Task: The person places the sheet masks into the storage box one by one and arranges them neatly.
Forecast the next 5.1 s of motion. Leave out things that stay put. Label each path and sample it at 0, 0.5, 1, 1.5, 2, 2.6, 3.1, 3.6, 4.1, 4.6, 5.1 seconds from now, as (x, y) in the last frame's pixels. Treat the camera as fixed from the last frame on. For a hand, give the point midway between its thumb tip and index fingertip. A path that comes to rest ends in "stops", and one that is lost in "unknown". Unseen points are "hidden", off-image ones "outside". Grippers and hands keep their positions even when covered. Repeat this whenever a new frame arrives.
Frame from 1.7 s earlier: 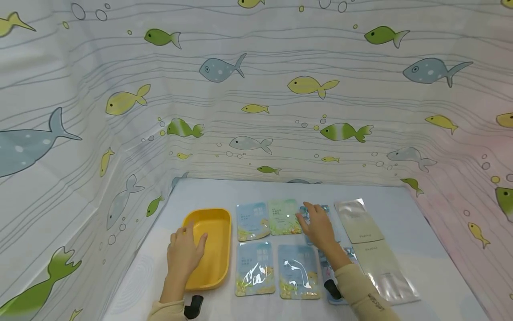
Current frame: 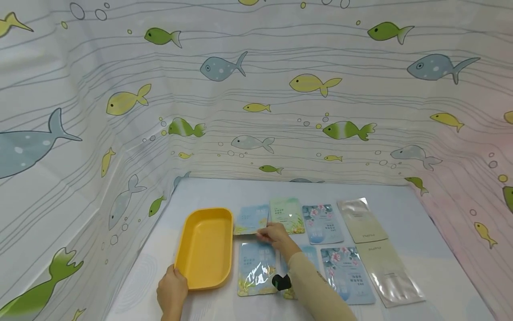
light blue sheet mask with yellow flowers: (252, 220) (248, 206) (221, 228) (209, 245) (203, 255) (204, 256) stops
right hand: (257, 229) (251, 219) (226, 241) (210, 256) (211, 268) (213, 268) (214, 266) (211, 257) (234, 239) (264, 227) (285, 223)

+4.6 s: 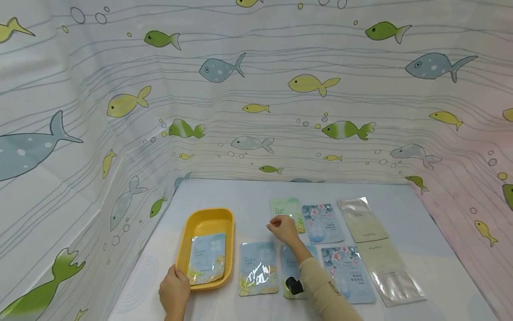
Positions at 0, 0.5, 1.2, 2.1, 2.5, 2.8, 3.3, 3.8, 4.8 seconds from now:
right hand: (264, 227) (286, 223) (292, 229) (292, 230) (293, 230) (297, 230) (299, 227) (298, 225) (293, 224)

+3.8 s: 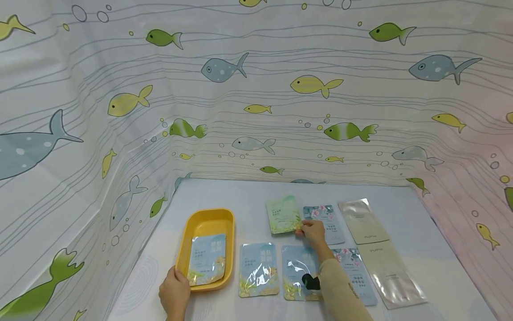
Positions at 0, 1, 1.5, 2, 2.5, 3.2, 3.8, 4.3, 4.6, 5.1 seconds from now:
green sheet mask: (284, 215) (279, 215) (274, 216) (264, 220) (246, 230) (229, 237) (218, 248) (211, 253) (207, 256) (206, 258)
right hand: (298, 226) (294, 226) (290, 226) (281, 229) (265, 237) (245, 246) (230, 252) (222, 257) (219, 260) (220, 270)

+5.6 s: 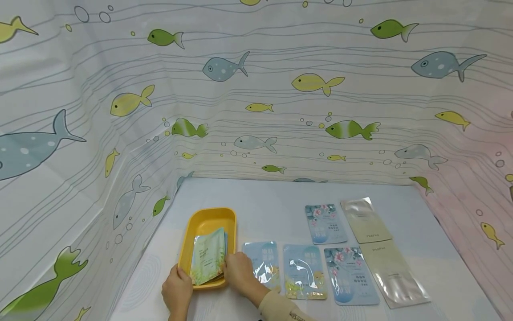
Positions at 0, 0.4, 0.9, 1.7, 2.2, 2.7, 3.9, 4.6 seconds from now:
right hand: (221, 270) (218, 268) (220, 262) (268, 233) (290, 230) (319, 227) (338, 232) (337, 239)

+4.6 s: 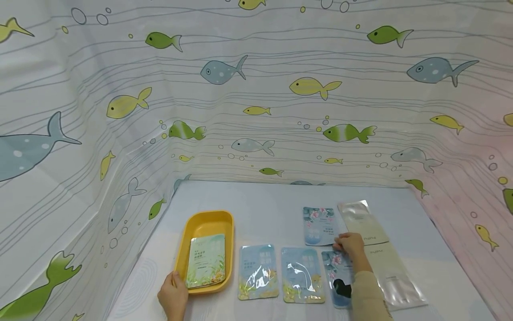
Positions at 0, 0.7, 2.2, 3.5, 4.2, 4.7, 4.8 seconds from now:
blue sheet mask with pink flowers: (321, 226) (318, 223) (287, 224) (240, 240) (224, 246) (220, 249) (219, 250)
right hand: (335, 241) (332, 240) (304, 239) (256, 249) (238, 253) (231, 255) (230, 255)

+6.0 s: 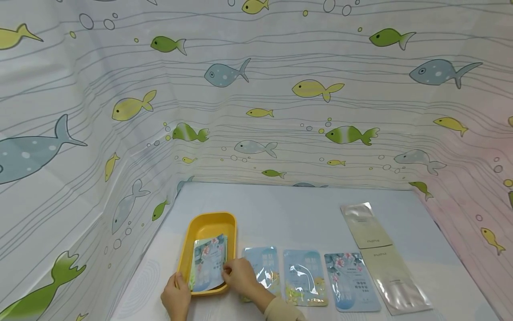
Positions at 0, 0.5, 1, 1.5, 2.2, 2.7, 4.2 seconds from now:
right hand: (219, 275) (217, 275) (218, 271) (248, 250) (301, 233) (337, 225) (376, 236)

